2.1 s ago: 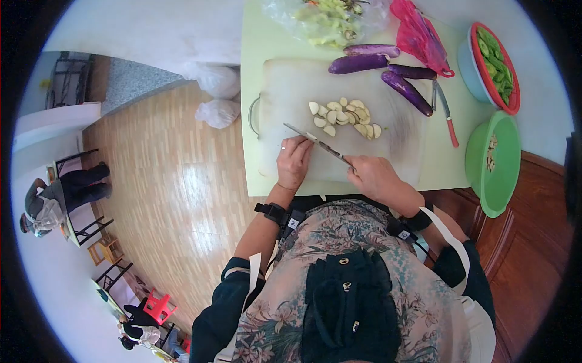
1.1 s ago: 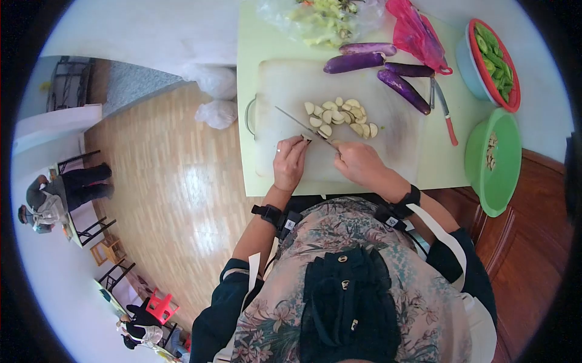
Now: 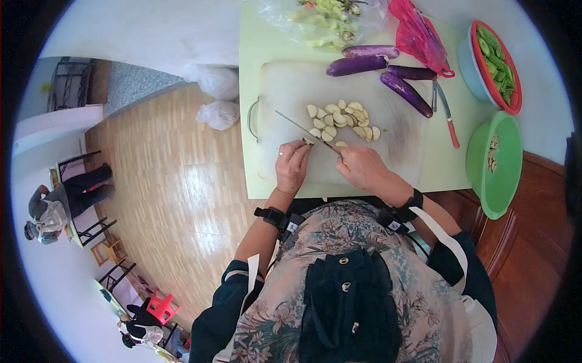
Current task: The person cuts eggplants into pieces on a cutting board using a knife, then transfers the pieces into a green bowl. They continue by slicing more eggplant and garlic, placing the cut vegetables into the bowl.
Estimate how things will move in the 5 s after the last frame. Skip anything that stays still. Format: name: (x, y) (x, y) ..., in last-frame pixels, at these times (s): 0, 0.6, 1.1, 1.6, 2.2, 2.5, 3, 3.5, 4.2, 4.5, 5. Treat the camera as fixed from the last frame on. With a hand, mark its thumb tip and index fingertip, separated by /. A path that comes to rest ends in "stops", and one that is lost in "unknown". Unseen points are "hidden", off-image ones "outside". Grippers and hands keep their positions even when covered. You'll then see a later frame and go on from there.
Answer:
cleaver with wooden handle: (308, 132) (296, 138) (307, 141) (305, 144) (307, 136) (314, 147) (313, 148) (305, 141) (344, 119) (378, 119) (385, 119)
left hand: (306, 151)/(308, 146) (303, 154)/(305, 149) (304, 153)/(307, 147) (302, 153)/(307, 148) (304, 154)/(307, 148) (302, 154)/(307, 148) (301, 154)/(306, 148) (303, 154)/(308, 149) (298, 150)/(298, 140) (297, 155)/(292, 146) (303, 147)/(305, 134)
right hand: (339, 161)/(341, 156) (330, 168)/(334, 163) (339, 168)/(340, 163) (340, 170)/(338, 164) (339, 165)/(340, 161) (347, 173)/(346, 169) (349, 173)/(347, 168) (336, 168)/(340, 167) (367, 152)/(371, 158) (393, 157)/(393, 156) (397, 151)/(402, 148)

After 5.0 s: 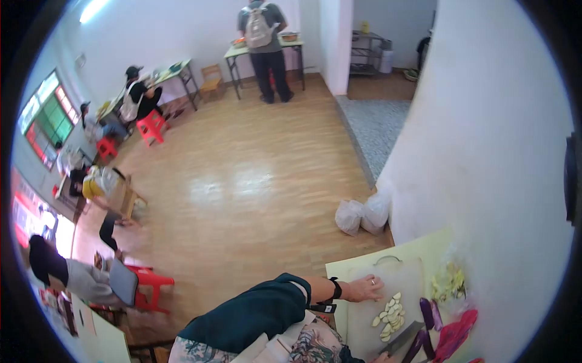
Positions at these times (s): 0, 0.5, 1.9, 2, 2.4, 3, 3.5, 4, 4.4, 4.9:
cleaver with wooden handle: (403, 338) (398, 361) (401, 333) (395, 342) (385, 350) (393, 346) outside (391, 326) (395, 327) outside
pile of eggplant slices: (392, 317) (392, 317) (392, 314) (395, 318) (396, 315) (400, 311) (397, 318) (394, 320) (399, 327) hidden
left hand: (371, 297)/(381, 296) (376, 316)/(376, 314) (409, 302)/(403, 320) (411, 296)/(405, 310) (406, 298)/(410, 294) (414, 313)/(407, 331) (403, 303)/(413, 293) (385, 333)/(406, 314) (392, 337)/(409, 327) unknown
right hand: (384, 354)/(384, 357) (395, 359)/(390, 361) (381, 345)/(378, 346) (375, 351)/(371, 352) (367, 355)/(363, 355) (377, 353)/(371, 352) outside (374, 328)/(367, 331) (378, 333)/(372, 333) outside

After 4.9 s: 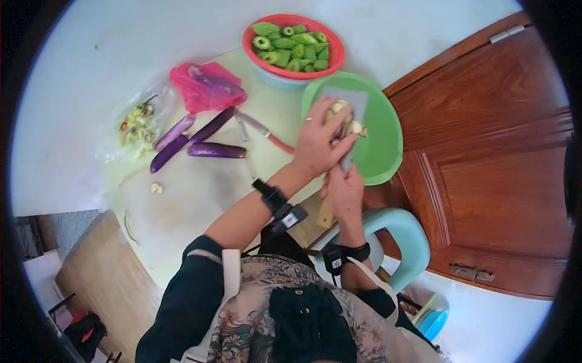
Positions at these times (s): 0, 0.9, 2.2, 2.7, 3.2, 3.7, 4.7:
cleaver with wooden handle: (345, 123) (404, 127) (355, 151) (413, 163) (414, 156) (405, 141) (257, 161)
pile of eggplant slices: (345, 121) (327, 120) (342, 126) stops
purple eggplant half: (217, 151) (217, 151) (217, 151) (217, 151) (217, 151) (217, 151) (171, 218)
few eggplant slices: (156, 189) (156, 189) (177, 195) (334, 134) hidden hidden hidden
left hand: (351, 136)/(348, 108) (352, 120)/(349, 111) (178, 197)/(178, 195) (335, 133)/(336, 125) (352, 132)/(354, 122) (246, 150)/(252, 137) (178, 233)/(184, 228)
right hand: (329, 162)/(326, 166) (396, 157)/(393, 163) (348, 192)/(346, 190) (396, 199)/(395, 198) (400, 188)/(397, 189) (394, 177)/(392, 175) (263, 203)/(263, 204)

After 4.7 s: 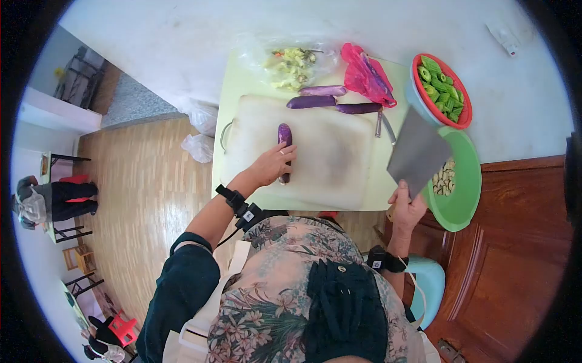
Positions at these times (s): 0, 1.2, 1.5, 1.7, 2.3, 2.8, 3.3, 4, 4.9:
cleaver with wooden handle: (417, 152) (292, 139) (291, 138) (291, 138) (286, 129) (304, 146) (285, 135) (304, 148) (301, 146)
left hand: (283, 169)/(290, 168) (286, 158)/(286, 142) (285, 157)/(285, 144) (285, 156)/(286, 143) (285, 156)/(286, 142) (285, 157)/(286, 145) (285, 157)/(287, 140) (285, 158)/(283, 147) (285, 159)/(284, 145)
right hand: (402, 184)/(399, 185) (321, 154)/(314, 142) (319, 153)/(313, 141) (318, 153)/(313, 141) (311, 143)/(307, 133) (333, 159)/(326, 151) (312, 148)/(307, 139) (332, 163)/(325, 152) (329, 159)/(323, 151)

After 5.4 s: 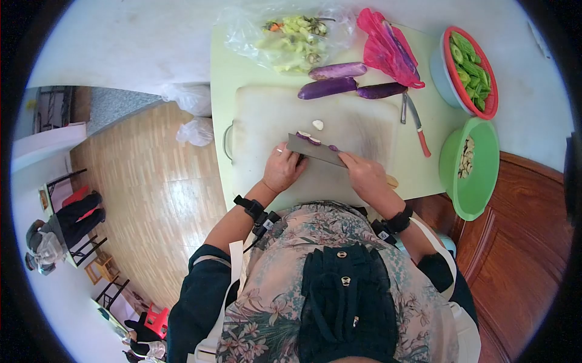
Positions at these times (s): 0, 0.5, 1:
cleaver with wooden handle: (317, 151) (307, 135) (324, 156)
right hand: (353, 168)/(344, 155) (340, 154)/(331, 142) (356, 172)/(349, 161)

